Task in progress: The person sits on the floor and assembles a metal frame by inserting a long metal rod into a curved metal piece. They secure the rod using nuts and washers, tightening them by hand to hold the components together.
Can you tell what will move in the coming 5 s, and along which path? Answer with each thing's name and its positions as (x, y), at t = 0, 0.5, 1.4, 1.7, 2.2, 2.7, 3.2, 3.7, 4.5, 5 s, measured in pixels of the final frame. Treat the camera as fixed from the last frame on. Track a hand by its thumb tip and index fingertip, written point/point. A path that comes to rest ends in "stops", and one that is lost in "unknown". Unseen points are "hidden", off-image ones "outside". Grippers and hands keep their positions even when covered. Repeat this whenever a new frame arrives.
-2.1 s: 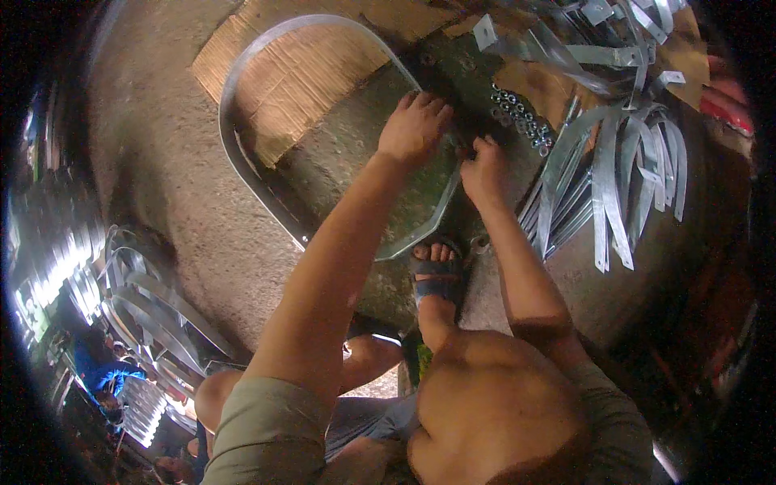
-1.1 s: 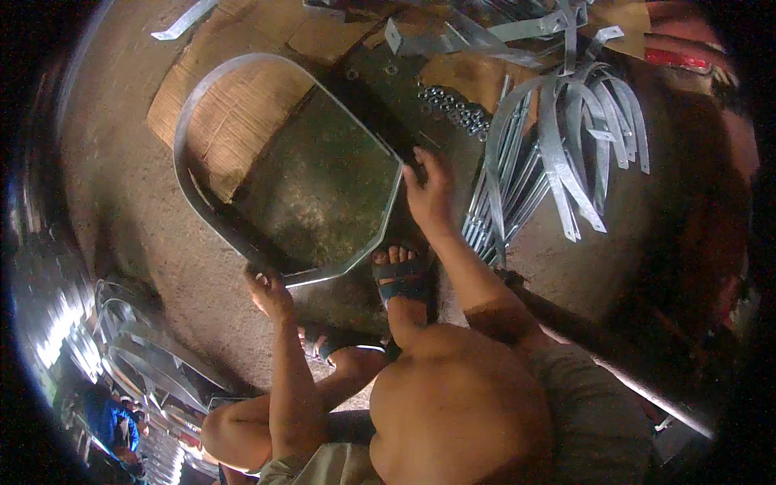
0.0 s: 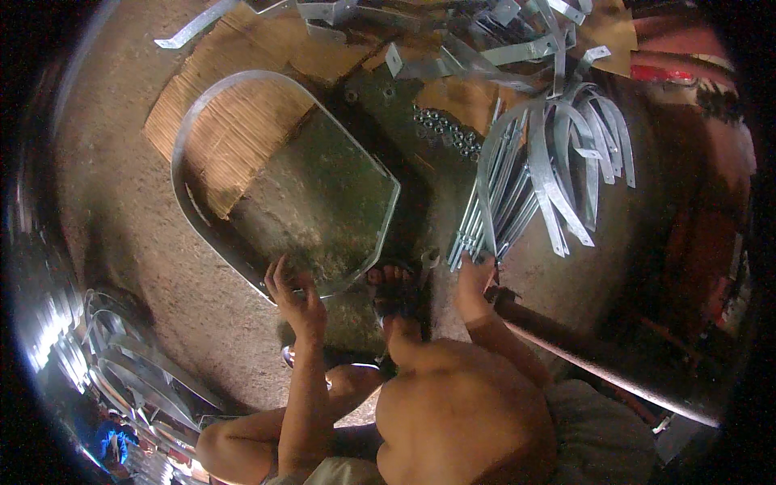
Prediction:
long threaded metal rod: hidden (475, 212) (399, 238) (327, 250) (322, 236) (328, 235) (323, 225) (322, 232) (355, 257) (370, 199)
flat metal washer: hidden hidden hidden hidden hidden hidden (307, 286) (297, 293) (283, 278) (294, 290)
left hand: (300, 276)/(286, 257) (319, 271)/(310, 251) (349, 297)/(345, 292) (281, 326)/(278, 315) (293, 309)/(285, 297) (307, 301)/(298, 299) (315, 296)/(298, 280) (295, 286)/(291, 287) (284, 280)/(281, 269) (286, 285)/(286, 282)
right hand: (464, 252)/(483, 252) (461, 256)/(470, 256) (411, 249)/(409, 245) (451, 151)/(457, 143) (447, 148)/(452, 133) (447, 146)/(454, 132) (310, 280)/(312, 276) (330, 244)/(327, 244) (350, 225)/(345, 234) (378, 183)/(372, 188)

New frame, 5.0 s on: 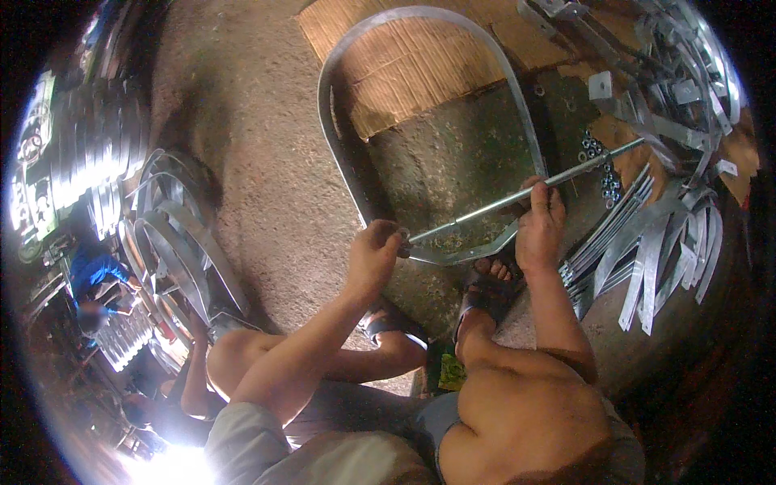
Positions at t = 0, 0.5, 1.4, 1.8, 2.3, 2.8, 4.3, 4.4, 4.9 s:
long threaded metal rod: (525, 194) (518, 202) (484, 217) (454, 194) (458, 199) (471, 214) (478, 239) (474, 241) (476, 219)
flat metal washer: hidden hidden hidden (474, 234) (511, 207) (567, 173) (544, 213) (537, 217) hidden
left hand: (400, 233)/(399, 229) (406, 243)/(404, 236) (422, 244)/(408, 228) (401, 231)/(395, 238) (405, 238)/(398, 245) (408, 249)/(403, 249) (426, 262)/(419, 255) (421, 266)/(413, 261) (371, 237)/(353, 219)
right hand: (540, 185)/(529, 184) (525, 195)/(519, 194) (464, 230)/(462, 228) (475, 235)/(474, 225) (514, 208)/(511, 198) (568, 179)/(564, 172) (575, 188)/(570, 182) (567, 184)/(554, 179) (588, 181)/(577, 183)

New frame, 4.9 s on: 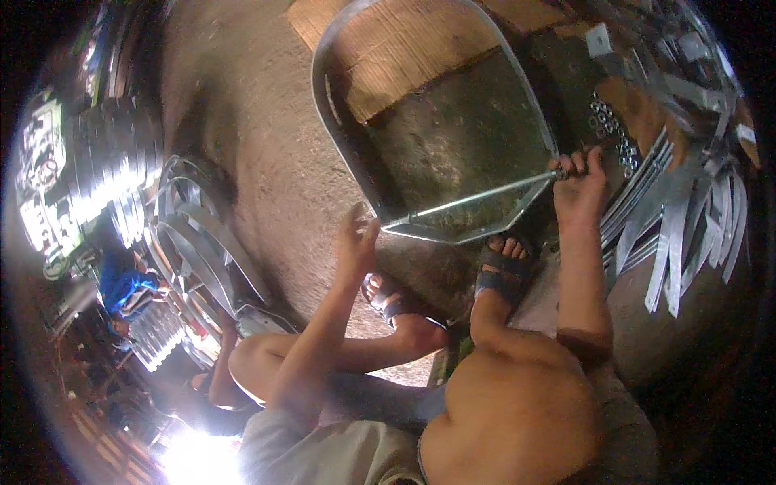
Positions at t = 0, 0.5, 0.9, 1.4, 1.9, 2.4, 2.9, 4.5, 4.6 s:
long threaded metal rod: (483, 195) (479, 177) (478, 181) (475, 163) (463, 159) (452, 168) (455, 171) (450, 171) (448, 172)
left hand: (378, 221)/(360, 205) (382, 219)/(359, 198) (383, 216)/(361, 193) (383, 216)/(362, 190) (384, 216)/(373, 200) (383, 216)/(372, 199) (425, 199)/(400, 170) (448, 183)/(447, 165) (449, 181)/(448, 166)
right hand: (598, 146)/(587, 150) (594, 143)/(584, 150) (591, 141)/(579, 143) (589, 112)/(575, 113) (569, 95)/(560, 101) (541, 112)/(531, 112) (529, 137)/(527, 136) (547, 152)/(553, 140) (546, 152)/(553, 140)

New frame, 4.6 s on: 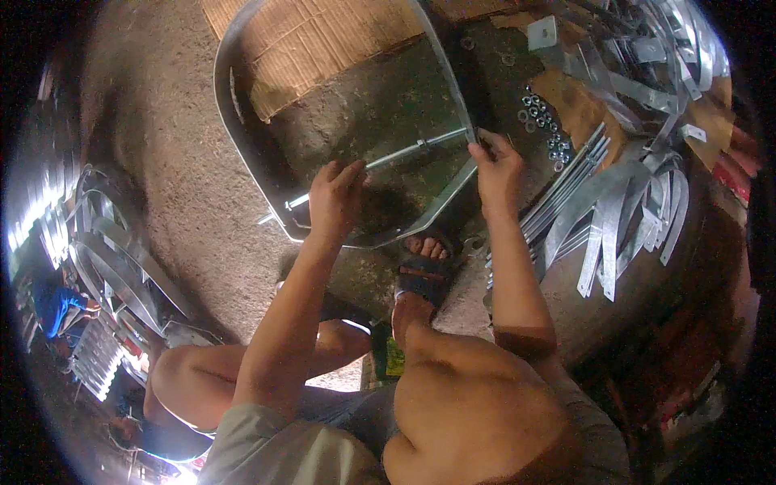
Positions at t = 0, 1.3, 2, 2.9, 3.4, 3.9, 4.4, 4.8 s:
curved metal strap frame: (346, 116) (348, 113) (354, 106) (354, 105) (357, 104) (345, 107) (350, 103) (352, 105)
long threaded metal rod: (361, 170) (368, 169) (370, 164) (374, 162) (378, 161) (371, 170) stops
left hand: (363, 180)/(360, 162) (366, 177)/(364, 166) (362, 174)/(361, 163) (369, 172)/(367, 161) (373, 168)/(371, 161) (299, 201)/(280, 189) (282, 208)/(284, 203) (274, 209)/(281, 208)
right hand: (470, 146)/(479, 133) (470, 145)/(478, 127) (471, 146)/(474, 128) (467, 147)/(475, 135) (468, 149)/(474, 141) (493, 117)/(494, 115) (485, 118)/(484, 117) (480, 133)/(484, 120)

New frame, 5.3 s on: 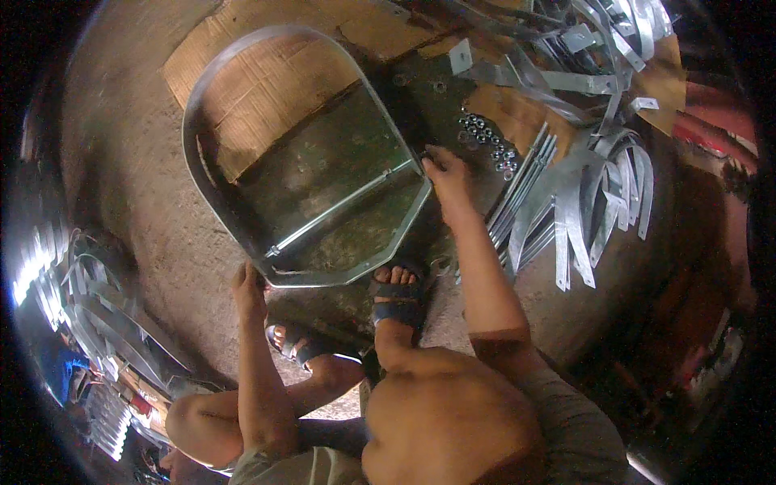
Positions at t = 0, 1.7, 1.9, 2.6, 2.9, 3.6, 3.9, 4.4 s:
curved metal strap frame: (306, 156) (303, 158) (301, 159) (301, 159) (301, 160) (280, 177) stops
small steel nut: hidden hidden hidden hidden (436, 156) (398, 205) (398, 246) (266, 241)
left hand: (248, 261)/(260, 268) (255, 258)/(233, 254) (255, 259)/(231, 254) (255, 258)/(232, 251) (254, 258)/(232, 252) (345, 266)/(326, 242) (384, 266)/(376, 241) (258, 243)/(259, 239)
right hand: (423, 162)/(427, 148) (420, 165)/(418, 150) (422, 163)/(421, 150) (422, 167)/(419, 157) (439, 155)/(437, 145) (407, 205)/(409, 207) (402, 245)/(395, 237) (408, 318)/(400, 303)

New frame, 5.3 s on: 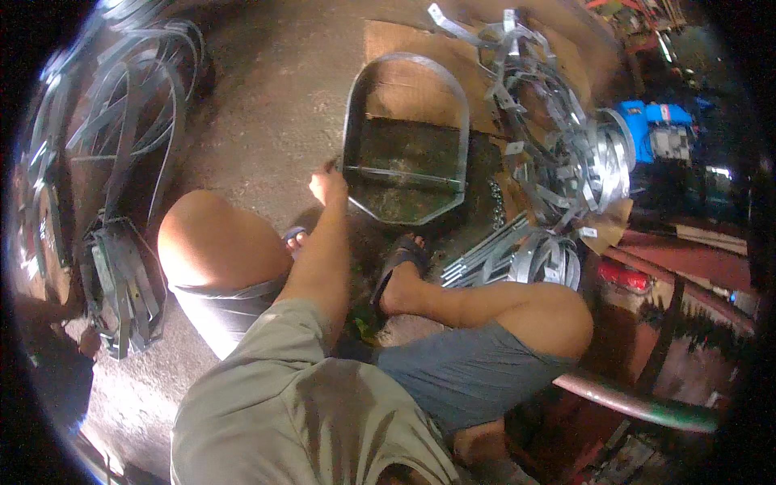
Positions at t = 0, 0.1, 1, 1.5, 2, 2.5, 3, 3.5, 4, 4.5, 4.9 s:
flat metal washer: hidden hidden hidden hidden hidden hidden hidden hidden (484, 209) (458, 205) (426, 201)
left hand: (333, 169)/(332, 161) (334, 167)/(332, 160) (312, 163)/(307, 157) (307, 172)/(303, 170) (328, 176)/(323, 171) (324, 178)/(324, 177) (319, 174)/(315, 172) (360, 193)/(371, 176) (388, 221)/(390, 204) (380, 226)/(387, 210) (412, 203)/(406, 194)
right hand: (394, 305)/(395, 299) (394, 301)/(395, 293) (394, 253)/(396, 250) (465, 190)/(464, 187) (464, 193)/(463, 189) (465, 191)/(464, 190) (460, 189)/(459, 188) (485, 197)/(492, 199) (481, 202)/(487, 202) (487, 193)/(493, 198) (423, 206)/(428, 194)

